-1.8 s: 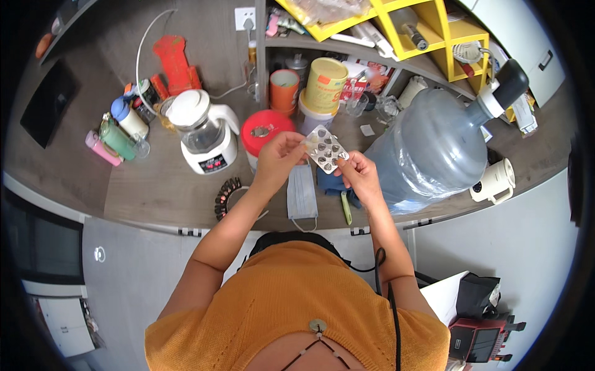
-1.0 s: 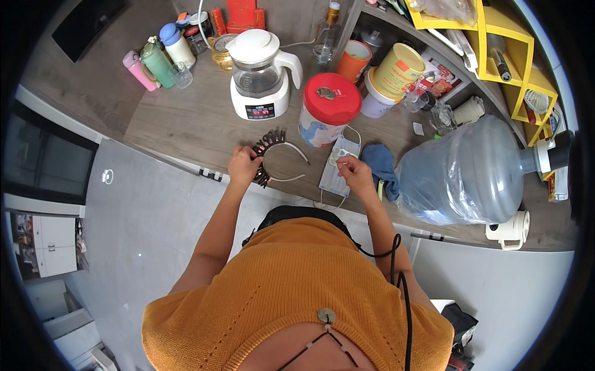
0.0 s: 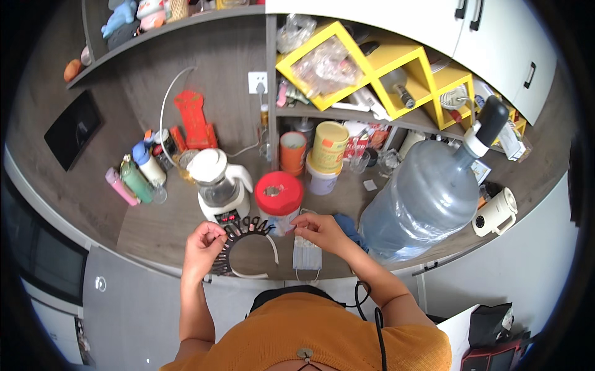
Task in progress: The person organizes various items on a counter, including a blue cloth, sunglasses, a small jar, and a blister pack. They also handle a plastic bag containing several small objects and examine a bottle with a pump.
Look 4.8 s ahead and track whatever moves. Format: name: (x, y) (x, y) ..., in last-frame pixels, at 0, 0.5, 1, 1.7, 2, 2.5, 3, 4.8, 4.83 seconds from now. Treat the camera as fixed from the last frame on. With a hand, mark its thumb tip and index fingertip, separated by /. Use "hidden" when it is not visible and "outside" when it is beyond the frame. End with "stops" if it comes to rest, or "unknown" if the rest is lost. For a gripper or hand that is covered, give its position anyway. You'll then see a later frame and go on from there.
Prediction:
black toothed headband: (240, 239) (329, 224) (405, 176) (434, 88) (415, 65) (387, 48) stops
left hand: (224, 237)/(222, 233) (310, 203)/(310, 197) (312, 132)/(315, 129) (300, 142)/(304, 141) (308, 133)/(312, 132) (324, 75)/(324, 56) (327, 75)/(334, 55) (303, 89)/(310, 71) (303, 89)/(308, 70)
right hand: (297, 232)/(294, 223) (338, 216)/(339, 199) (383, 188)/(382, 187) (410, 94)/(403, 95) (395, 67)/(384, 74) (374, 50)/(372, 70) (400, 74)/(410, 57) (323, 86)/(320, 64) (325, 85)/(322, 67)

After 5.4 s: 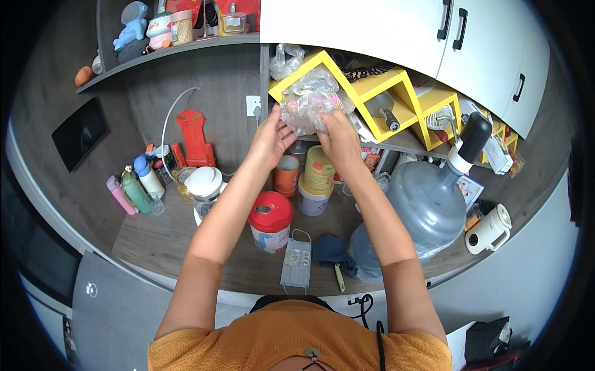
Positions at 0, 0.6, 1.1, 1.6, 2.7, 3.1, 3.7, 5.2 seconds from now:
clear plastic bag of small items: (312, 102) (317, 115) (322, 117) (323, 126) (320, 220) (243, 268) (165, 264) (174, 247)
left hand: (277, 106)/(288, 108) (272, 94)/(301, 98) (294, 90)/(311, 96) (303, 104)/(305, 93) (291, 179)/(287, 150) (209, 248)/(206, 210) (158, 276)/(149, 257) (160, 254)/(160, 247)
right hand: (321, 130)/(320, 116) (337, 147)/(348, 127) (358, 103)/(345, 106) (352, 113)/(337, 112) (362, 194)/(348, 165) (280, 249)/(268, 222) (190, 276)/(189, 256) (230, 274)/(229, 266)

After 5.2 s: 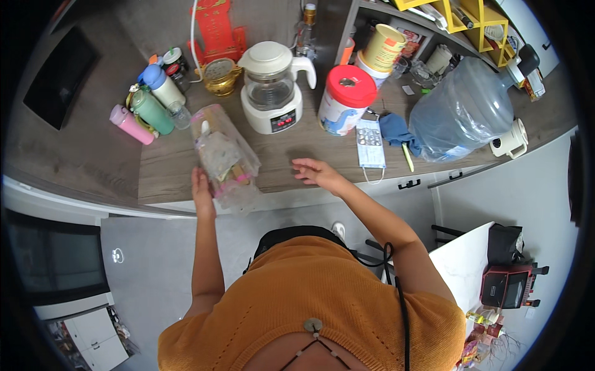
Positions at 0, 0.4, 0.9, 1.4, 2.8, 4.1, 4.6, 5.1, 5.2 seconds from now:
blue cloth: (398, 131) (398, 131) (385, 128) (395, 115) (403, 129) outside outside outside outside
knife with pale green handle: (407, 154) (407, 154) (407, 154) (407, 154) (428, 144) (421, 17) (410, 7) (426, 13) (435, 14)
left hand: (201, 174)/(197, 167) (207, 173)/(198, 163) (350, 155)/(353, 147) (363, 158)/(363, 152) (389, 127)/(394, 109) outside outside stops
right hand: (300, 170)/(293, 161) (359, 159)/(351, 152) (394, 139)/(393, 122) (410, 114)/(405, 105) (422, 148)/(424, 140) (414, 19)/(415, 11) (399, 5)/(399, 9) (419, 22)/(425, 16) (428, 23)/(433, 15)

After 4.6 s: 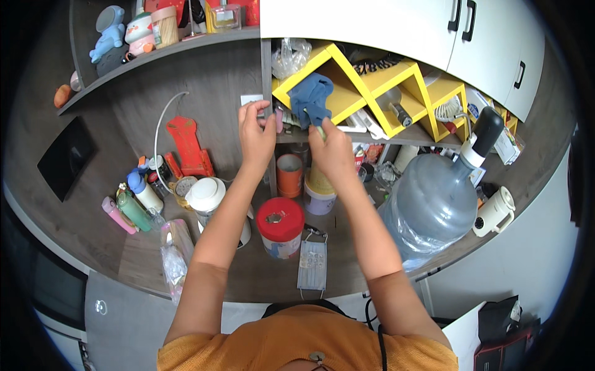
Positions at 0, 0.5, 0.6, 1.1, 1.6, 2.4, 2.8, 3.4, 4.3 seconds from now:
blue cloth: (311, 98) (320, 106) (323, 105) (315, 94) (321, 109) (308, 100) (316, 109) (317, 96) (314, 95)
knife with pale green handle: (321, 132) (340, 133) (348, 131) (312, 114) (372, 140) (315, 111) (325, 119) stops
right hand: (316, 129)/(320, 131) (341, 142)/(349, 131) (350, 141)/(359, 126) (320, 122)/(320, 108) (383, 154)/(378, 136) (320, 118)/(318, 106) (333, 139)/(332, 122) (334, 116)/(333, 115) (321, 116)/(320, 124)

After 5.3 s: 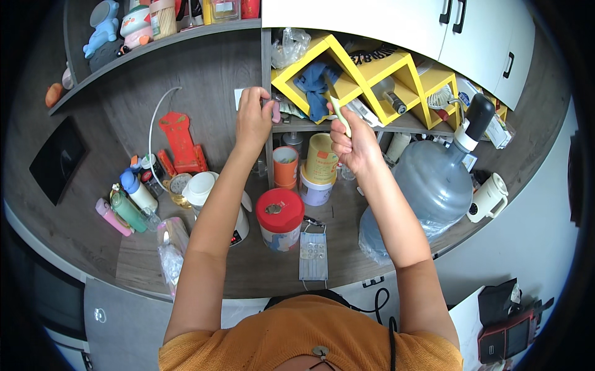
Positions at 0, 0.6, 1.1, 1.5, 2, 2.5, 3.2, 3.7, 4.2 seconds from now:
blue cloth: (316, 85) (319, 78) (331, 92) (327, 85) (309, 76) (313, 75) (302, 80) (307, 92) (309, 83)
knife with pale green handle: (337, 106) (320, 89) (357, 115) (351, 98) (334, 88) (319, 79) (319, 93) (320, 105) hidden
right hand: (344, 108)/(332, 108) (324, 86)/(317, 87) (365, 117)/(352, 113) (358, 100)/(349, 100) (319, 71)/(317, 75) (325, 90)/(321, 74) (308, 82)/(309, 81) (327, 118)/(328, 110) (325, 112)/(324, 111)

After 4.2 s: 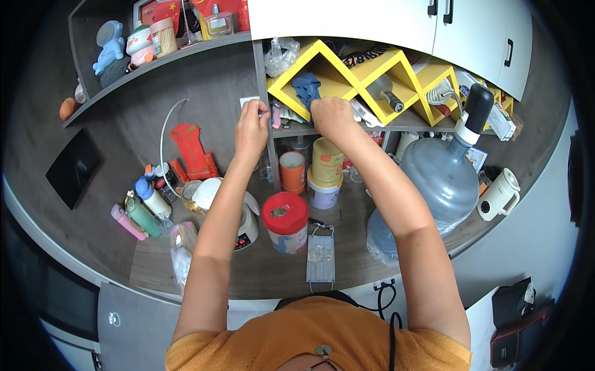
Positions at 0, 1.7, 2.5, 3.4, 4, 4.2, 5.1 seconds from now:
blue cloth: (306, 89) (303, 115) (319, 102) (354, 244) (352, 251) stops
knife with pale green handle: hidden (320, 114) (349, 108) (392, 212) (365, 242) (366, 242) (363, 253)
left hand: (266, 114)/(261, 109) (266, 114)/(262, 109) (314, 128)/(313, 108) (349, 233)/(352, 225) (337, 273)/(342, 261) (311, 279)/(316, 270) (172, 279)/(174, 276)
right hand: (322, 116)/(322, 115) (325, 118)/(327, 121) (356, 109)/(353, 115) (399, 224)/(394, 213) (364, 259)/(370, 240) (366, 258)/(371, 239) (264, 272)/(261, 273)

